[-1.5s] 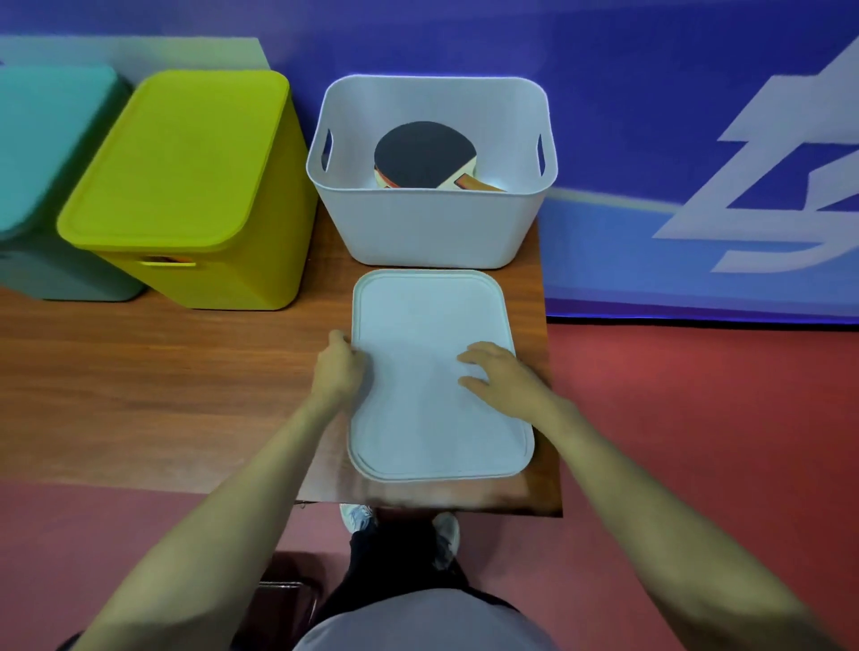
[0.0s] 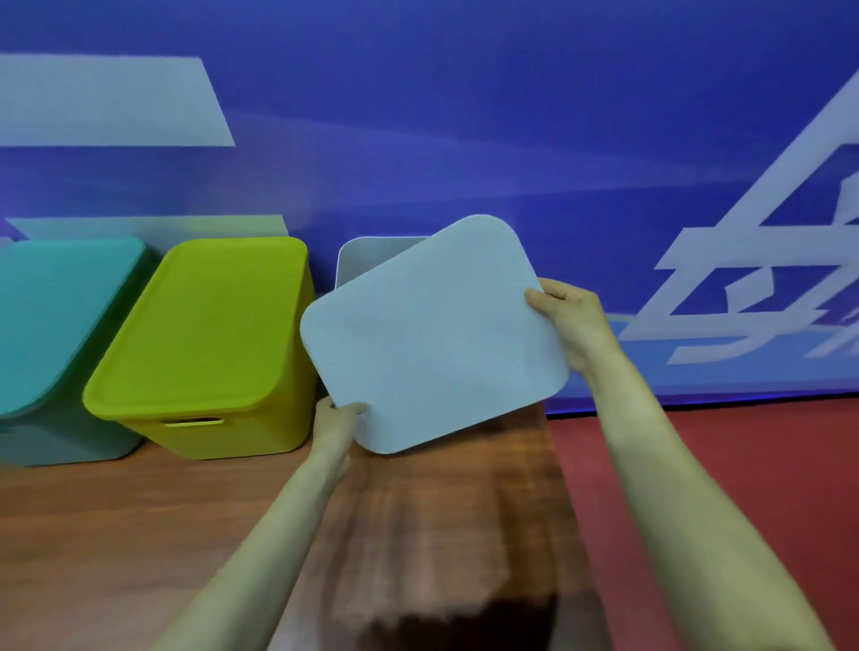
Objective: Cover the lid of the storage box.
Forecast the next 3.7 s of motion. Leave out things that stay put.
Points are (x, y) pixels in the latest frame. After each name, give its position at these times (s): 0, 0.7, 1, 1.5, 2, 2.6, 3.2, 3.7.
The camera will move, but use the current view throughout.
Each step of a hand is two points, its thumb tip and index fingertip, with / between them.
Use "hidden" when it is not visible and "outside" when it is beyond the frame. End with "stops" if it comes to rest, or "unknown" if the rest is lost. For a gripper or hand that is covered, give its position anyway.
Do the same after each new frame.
white plastic storage box lid: (435, 334) (435, 272) (441, 283) (442, 296) (442, 292) (442, 300) (440, 298) (439, 294)
left hand: (367, 404)/(359, 390) (347, 293)/(346, 289) (357, 300)/(353, 294) (360, 312)/(351, 303) (361, 284)/(343, 275) (352, 278)/(341, 289) (406, 289)/(378, 267) (409, 293)/(397, 276)
right hand: (525, 295)/(518, 286) (508, 265)/(515, 269) (515, 273)/(526, 275) (516, 286)/(526, 286) (518, 270)/(526, 275) (516, 267)/(528, 255) (493, 275)/(508, 255) (477, 289)/(494, 266)

